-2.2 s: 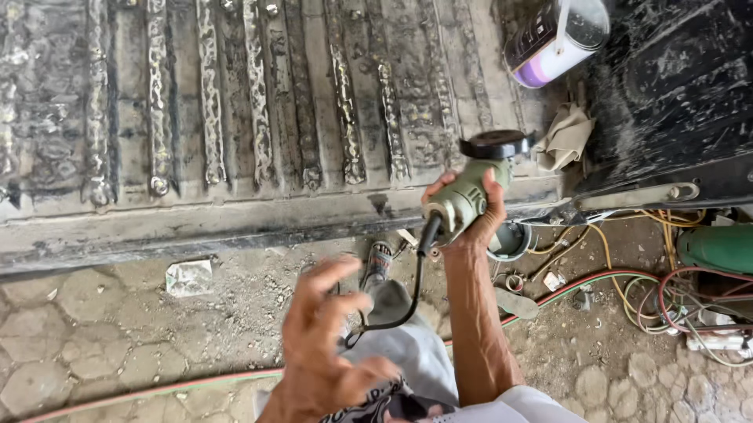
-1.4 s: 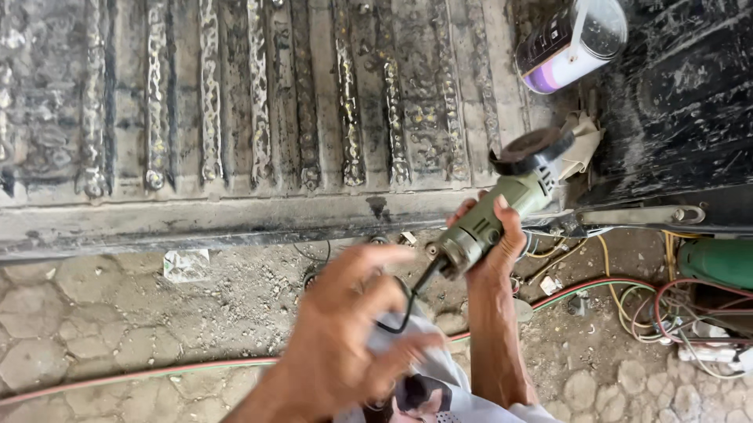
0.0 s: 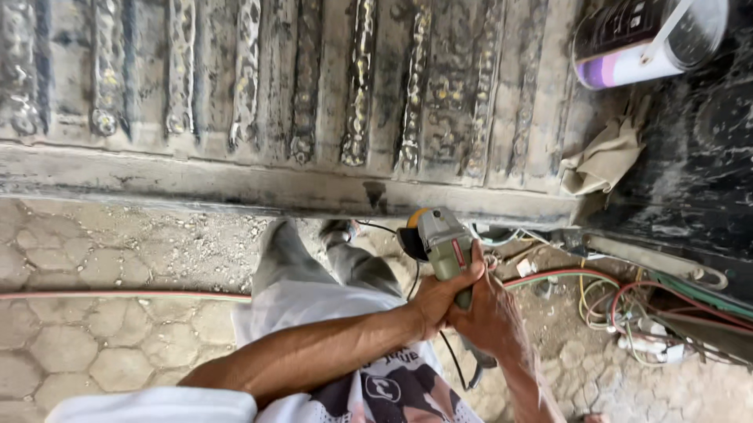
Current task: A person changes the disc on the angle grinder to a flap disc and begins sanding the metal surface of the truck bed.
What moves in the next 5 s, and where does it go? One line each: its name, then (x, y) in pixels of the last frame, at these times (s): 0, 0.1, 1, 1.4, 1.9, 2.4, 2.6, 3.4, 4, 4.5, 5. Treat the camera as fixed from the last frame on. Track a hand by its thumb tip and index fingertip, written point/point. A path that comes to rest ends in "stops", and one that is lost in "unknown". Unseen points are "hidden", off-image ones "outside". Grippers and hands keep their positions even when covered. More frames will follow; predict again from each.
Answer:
green corded angle grinder: (448, 254) (445, 245) (447, 234) (459, 217) (501, 218) (554, 223) (573, 225) (465, 214) (266, 202) (285, 201) (482, 218)
left hand: (482, 268)/(476, 278) (480, 258)/(472, 275) (493, 241)/(472, 268) (498, 226)/(480, 250) (540, 227)/(522, 253) (594, 233)/(566, 259) (612, 236)/(582, 260) (502, 212)/(485, 246) (287, 198)/(314, 236) (311, 195)/(330, 232) (517, 221)/(500, 252)
right hand: (450, 301)/(479, 239) (444, 290)/(476, 232) (436, 275)/(453, 260) (441, 261)/(465, 243) (491, 261)/(510, 245) (542, 260)/(560, 250) (561, 259)/(576, 250) (461, 259)/(482, 223) (262, 264)/(292, 229) (298, 259)/(320, 186) (469, 267)/(491, 252)

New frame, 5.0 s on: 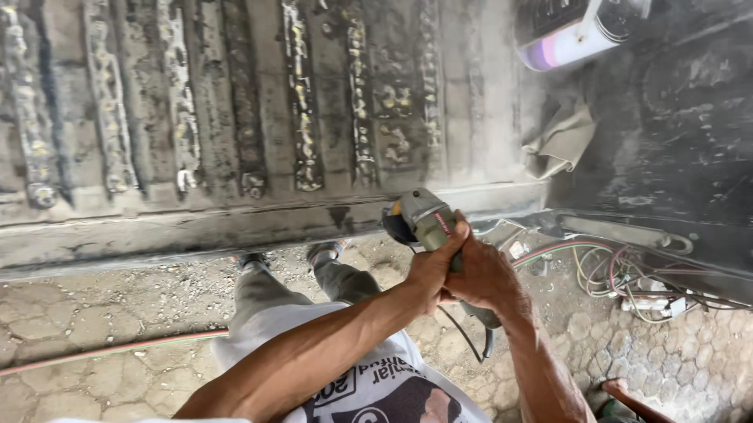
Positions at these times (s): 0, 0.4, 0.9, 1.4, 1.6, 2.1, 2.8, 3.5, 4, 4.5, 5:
green corded angle grinder: (435, 227) (526, 222) (507, 231) (521, 230) (500, 237) (487, 237) (530, 224) (529, 227) (511, 228) (479, 231) (513, 231)
left hand: (468, 225)/(462, 256) (562, 229)/(541, 251) (556, 235)/(528, 260) (566, 243)/(530, 261) (552, 251)/(514, 267) (539, 245)/(505, 266) (574, 227)/(550, 249) (573, 225)/(556, 241) (567, 216)/(540, 236) (523, 229)/(511, 242) (557, 239)/(537, 252)
right hand: (427, 281)/(449, 260) (502, 276)/(518, 263) (503, 286)/(518, 269) (499, 282)/(514, 257) (485, 288)/(503, 263) (474, 292)/(491, 270) (529, 264)/(541, 256) (536, 264)/(543, 247) (514, 261)/(513, 237) (495, 256)/(500, 244) (511, 247)/(515, 249)

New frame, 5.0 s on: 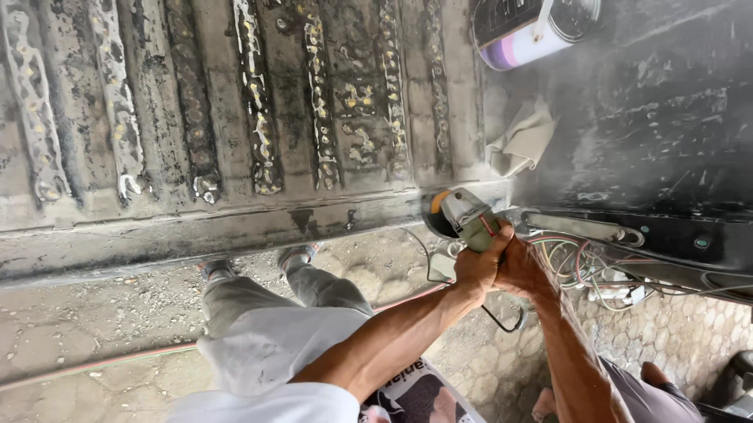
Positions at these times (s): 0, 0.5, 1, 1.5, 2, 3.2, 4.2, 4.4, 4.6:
green corded angle grinder: (476, 227) (464, 224) (377, 240) (436, 233) (461, 238) (459, 225) (408, 228) (420, 226) (403, 229)
left hand: (518, 233)/(501, 247) (507, 229)/(487, 248) (419, 235)/(407, 255) (477, 243)/(462, 258) (503, 245)/(494, 259) (491, 228)/(491, 251) (440, 219)/(437, 243) (453, 224)/(450, 248) (441, 233)/(431, 258)
right hand: (475, 243)/(480, 245) (471, 259)/(481, 252) (382, 277)/(398, 256) (437, 275)/(449, 253) (462, 283)/(473, 245) (465, 273)/(470, 233) (416, 277)/(431, 257) (424, 275)/(438, 267) (411, 268)/(416, 270)

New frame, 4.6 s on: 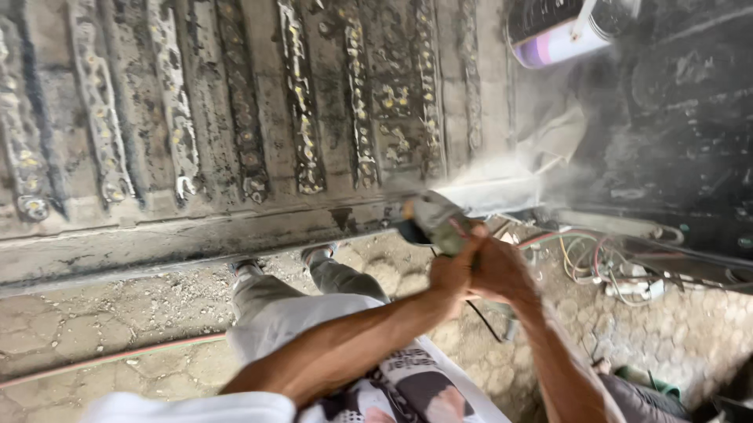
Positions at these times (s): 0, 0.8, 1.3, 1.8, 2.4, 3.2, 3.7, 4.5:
green corded angle grinder: (448, 229) (425, 246) (442, 239) (435, 233) (434, 232) (403, 242) (402, 243) (395, 242)
left hand: (488, 233)/(473, 257) (469, 250)/(460, 269) (480, 231)/(472, 254) (475, 228)/(468, 248) (478, 230)/(471, 249) (444, 239)/(447, 253) (434, 239)/(440, 253) (415, 235)/(437, 252)
right hand: (458, 267)/(461, 269) (439, 298)/(448, 282) (449, 285)/(459, 265) (441, 273)/(453, 264) (436, 270)/(449, 273) (375, 273)/(395, 258) (406, 275)/(420, 255) (412, 276)/(411, 238)

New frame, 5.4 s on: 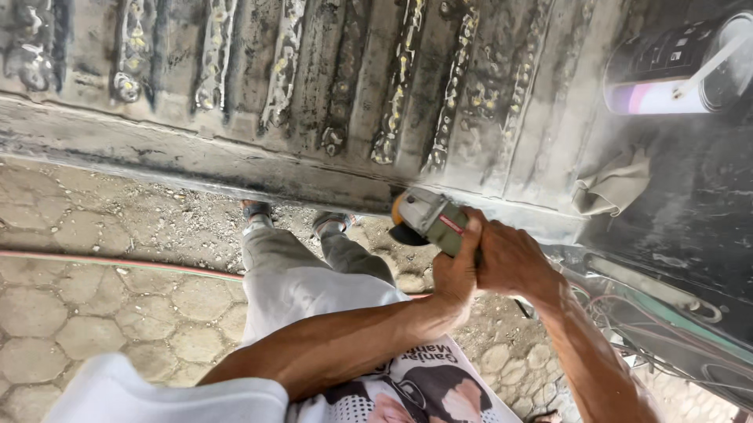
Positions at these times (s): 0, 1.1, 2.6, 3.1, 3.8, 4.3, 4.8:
green corded angle grinder: (447, 226) (473, 237) (305, 219) (224, 208) (348, 232) (361, 220) (406, 225)
left hand: (491, 213)/(486, 235) (531, 252)/(494, 269) (331, 234)/(334, 255) (255, 220)/(270, 241) (377, 251)/(361, 270) (405, 233)/(375, 260) (471, 246)/(427, 262)
right hand: (462, 277)/(466, 244) (453, 296)/(487, 257) (292, 273)/(334, 223) (208, 268)/(260, 209) (329, 288)/(370, 247) (351, 273)/(386, 235) (389, 280)/(415, 258)

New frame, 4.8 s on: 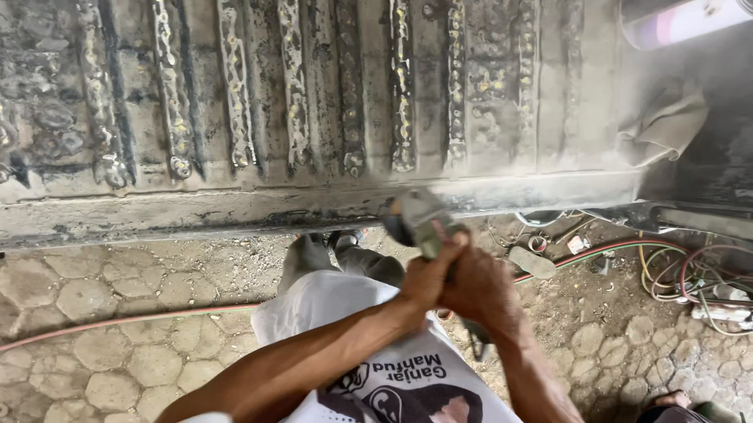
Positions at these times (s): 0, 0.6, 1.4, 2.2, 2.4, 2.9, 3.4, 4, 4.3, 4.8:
green corded angle grinder: (432, 229) (431, 220) (235, 224) (322, 232) (296, 233) (392, 223) (335, 242) (341, 250) (343, 244) (355, 241)
left hand: (494, 237)/(463, 260) (471, 225)/(449, 255) (251, 215)/(271, 256) (345, 225)/(354, 259) (309, 213)/(325, 248) (417, 228)/(413, 258) (342, 253)/(358, 271) (338, 261)/(351, 290) (341, 255)/(351, 276) (366, 251)/(368, 279)
right hand: (428, 285)/(450, 258) (422, 267)/(447, 246) (237, 284)/(277, 228) (326, 292)/(353, 257) (301, 290)/(331, 240) (395, 282)/(417, 251) (333, 282)/(360, 259) (342, 300)/(368, 278) (341, 297)/(372, 275) (351, 290)/(377, 273)

